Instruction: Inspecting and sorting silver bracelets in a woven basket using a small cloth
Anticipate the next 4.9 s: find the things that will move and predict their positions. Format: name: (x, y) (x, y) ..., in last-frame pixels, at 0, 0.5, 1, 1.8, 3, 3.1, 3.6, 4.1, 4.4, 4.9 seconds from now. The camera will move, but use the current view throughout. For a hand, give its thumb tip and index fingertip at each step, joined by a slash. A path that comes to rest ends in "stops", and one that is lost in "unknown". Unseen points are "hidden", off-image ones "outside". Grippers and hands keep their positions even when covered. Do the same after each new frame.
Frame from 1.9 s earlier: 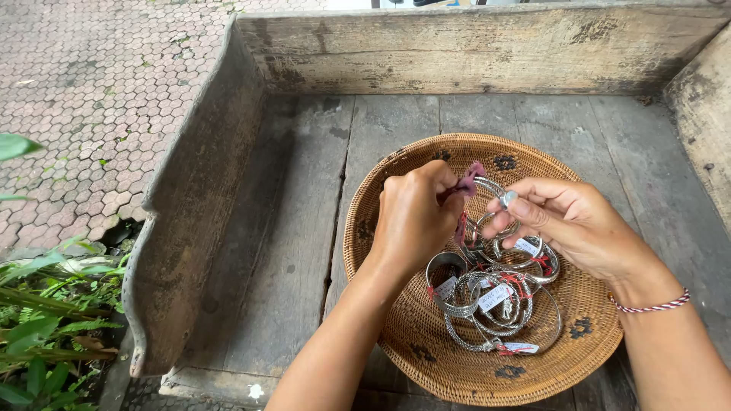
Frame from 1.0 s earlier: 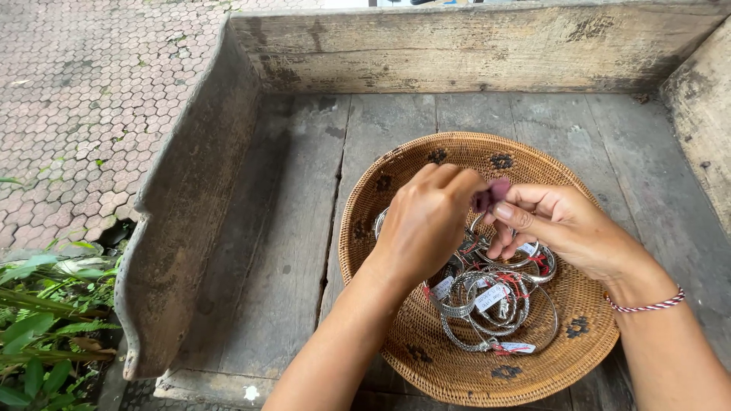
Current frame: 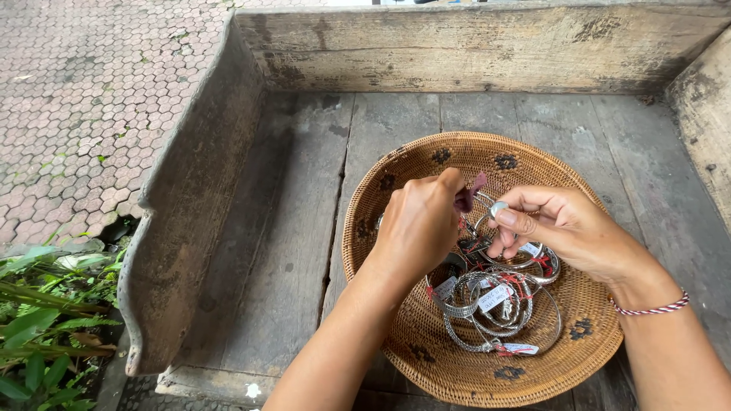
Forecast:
small purple polishing cloth: (468, 193) (502, 190) (493, 188) (507, 196) (487, 192) (496, 206) (484, 194) (486, 199) (497, 213) (495, 207)
silver bangle with pale stone: (485, 217) (494, 225) (490, 222) (502, 228) (495, 230) (502, 236) (497, 232) (498, 234) stops
left hand: (438, 202)/(452, 201) (464, 211)/(504, 176) (458, 198)/(467, 197) (458, 208)/(494, 180) (459, 207)/(454, 203) (465, 200)/(469, 202) (452, 209)/(458, 203) (466, 214)/(452, 211) (470, 216)/(476, 210) (462, 209)/(469, 208)
right hand: (498, 220)/(495, 233) (502, 212)/(485, 214) (499, 215)/(497, 229) (502, 214)/(486, 213) (502, 221)/(492, 230) (504, 221)/(483, 225) (502, 219)/(489, 234) (501, 221)/(490, 236) (500, 223)/(490, 237) (502, 221)/(482, 222)

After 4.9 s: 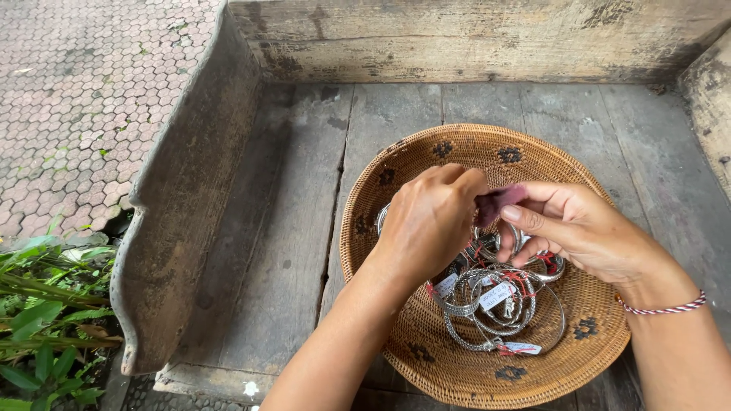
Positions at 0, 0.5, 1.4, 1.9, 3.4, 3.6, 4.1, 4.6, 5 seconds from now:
small purple polishing cloth: (498, 202) (495, 204) (480, 189) (493, 191) (474, 185) (483, 181) (478, 180) (503, 196) (497, 191)
silver bangle with pale stone: (503, 234) (494, 234) (493, 225) (491, 227) (494, 218) (495, 218) (501, 213) (505, 228) (502, 226)
left hand: (464, 204)/(471, 203) (468, 206)/(470, 201) (457, 201)/(462, 201) (462, 191)/(455, 198) (445, 196)/(453, 196) (448, 192)/(458, 188) (460, 195)/(449, 197) (481, 195)/(472, 193) (457, 192)/(461, 189)
right hand: (506, 216)/(485, 216) (497, 234)/(499, 202) (499, 228)/(503, 204) (501, 224)/(506, 202) (503, 221)/(495, 203) (503, 217)/(491, 201) (514, 214)/(507, 202) (509, 221)/(506, 233) (508, 223)/(505, 234)

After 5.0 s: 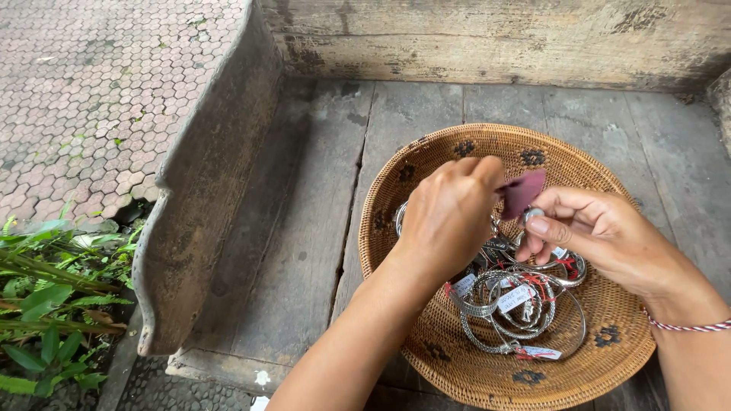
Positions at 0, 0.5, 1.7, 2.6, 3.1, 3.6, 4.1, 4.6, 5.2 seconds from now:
small purple polishing cloth: (521, 192) (542, 195) (521, 179) (530, 241) (524, 216) (515, 179) (547, 190) (545, 208) (549, 208)
silver bangle with pale stone: (523, 228) (530, 235) (528, 202) (554, 217) (537, 187) (567, 163) (536, 218) (534, 236) (540, 235)
left hand: (478, 191)/(484, 189) (509, 207)/(507, 206) (501, 194)/(495, 195) (540, 241)/(530, 245) (527, 213)/(519, 221) (509, 186)/(511, 194) (528, 209)/(547, 183) (500, 216)/(547, 193) (539, 220)/(531, 202)
right hand: (530, 226)/(525, 237) (530, 224)/(516, 229) (554, 185)/(540, 170) (538, 196)/(551, 188) (553, 188)/(555, 182) (568, 180)/(548, 163) (545, 211)/(527, 217) (543, 231)/(527, 228) (563, 226)/(538, 222)

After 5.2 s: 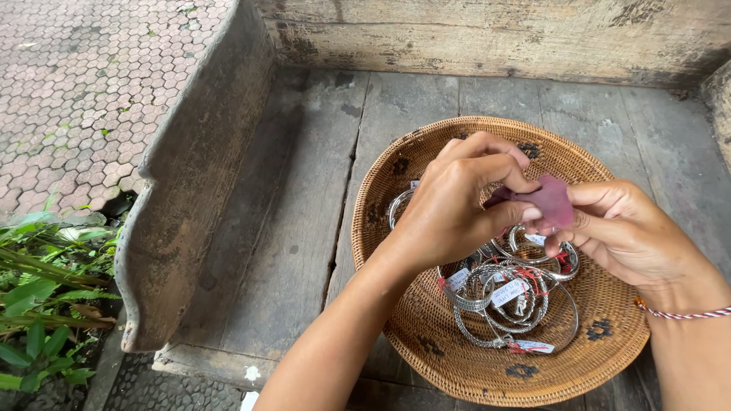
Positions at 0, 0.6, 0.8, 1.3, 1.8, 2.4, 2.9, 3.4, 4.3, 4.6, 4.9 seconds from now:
small purple polishing cloth: (546, 202) (545, 204) (539, 205) (540, 207) (540, 208) (536, 210) (526, 210) (517, 201) (519, 195) (534, 205) (532, 203)
silver bangle with pale stone: (535, 231) (530, 226) (525, 232) (526, 234) (528, 234) (531, 234) (529, 234) (526, 225) (519, 199) (523, 220) (525, 214)
left hand: (535, 214)/(527, 197) (535, 224)/(553, 189) (527, 219)/(525, 201) (533, 220)/(529, 200) (526, 220)/(538, 196) (532, 221)/(543, 200) (519, 216)/(519, 207) (525, 208)/(503, 199) (525, 202)/(519, 189) (518, 218)/(555, 174) (519, 208)/(513, 203)
right hand: (557, 221)/(532, 217) (550, 225)/(534, 225) (551, 222)/(528, 221) (558, 225)/(527, 207) (557, 222)/(530, 217) (548, 225)/(523, 214) (548, 217)/(527, 206) (545, 234)/(527, 203) (538, 211)/(517, 192) (544, 215)/(521, 187) (541, 219)/(522, 202)

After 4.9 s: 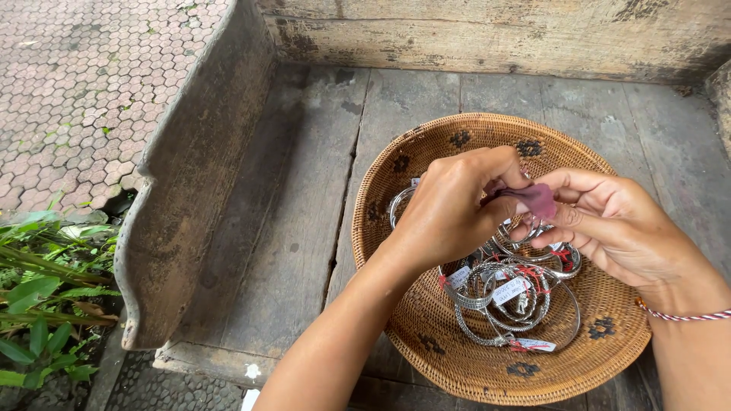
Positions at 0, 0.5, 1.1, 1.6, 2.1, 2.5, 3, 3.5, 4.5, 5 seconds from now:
small purple polishing cloth: (532, 200) (536, 196) (538, 201) (502, 162) (528, 177) (544, 185) (542, 179) (534, 193) (490, 178) (519, 187)
silver bangle with pale stone: (525, 211) (528, 210) (527, 221) (523, 199) (536, 212) (528, 217) (532, 214) (530, 222) (506, 209) (527, 220)
left hand: (519, 205)/(513, 200) (515, 202)/(510, 200) (518, 197)/(558, 169) (495, 167)/(494, 147) (500, 176)/(524, 160) (515, 184)/(540, 167) (505, 188)/(544, 160) (517, 191)/(526, 184) (473, 188)/(469, 188) (499, 187)/(497, 186)
right hand: (542, 216)/(522, 199) (545, 216)/(523, 199) (550, 217)/(526, 191) (547, 213)/(536, 187) (550, 200)/(526, 201) (541, 204)/(518, 214) (544, 194)/(519, 206) (538, 203)/(520, 225) (518, 215)/(498, 226) (532, 199)/(515, 216)

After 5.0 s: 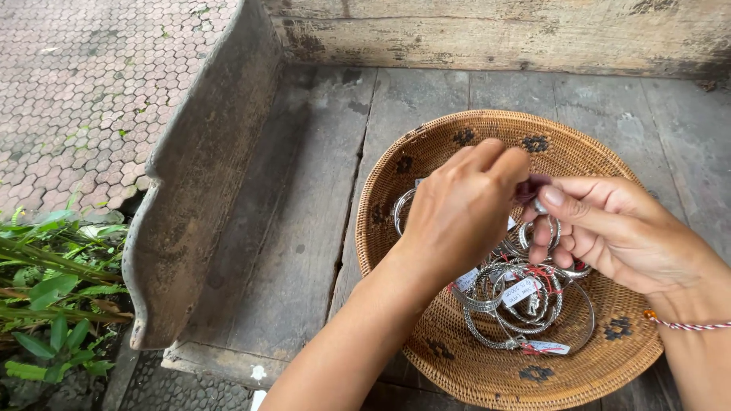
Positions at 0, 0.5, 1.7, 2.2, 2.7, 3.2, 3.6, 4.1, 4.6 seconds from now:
small purple polishing cloth: (530, 187) (510, 181) (509, 174) (532, 189) (497, 178) (494, 167) (502, 159) (515, 151) (492, 138)
silver bangle with pale stone: (539, 221) (525, 210) (529, 209) (534, 226) (522, 203) (520, 193) (527, 190) (544, 179) (545, 181)
left hand: (509, 188)/(507, 186) (486, 178)/(492, 172) (510, 179)/(497, 181) (512, 196)/(516, 187) (500, 190)/(481, 197) (505, 177)/(475, 184) (507, 169)/(511, 154) (490, 152)/(480, 145) (492, 140)/(498, 127)
right hand: (544, 199)/(526, 217) (539, 205)/(531, 220) (548, 214)/(534, 226) (543, 213)/(531, 226) (548, 215)/(530, 221) (551, 210)/(537, 200) (559, 206)/(546, 192) (580, 185)/(575, 182) (581, 180)/(544, 162)

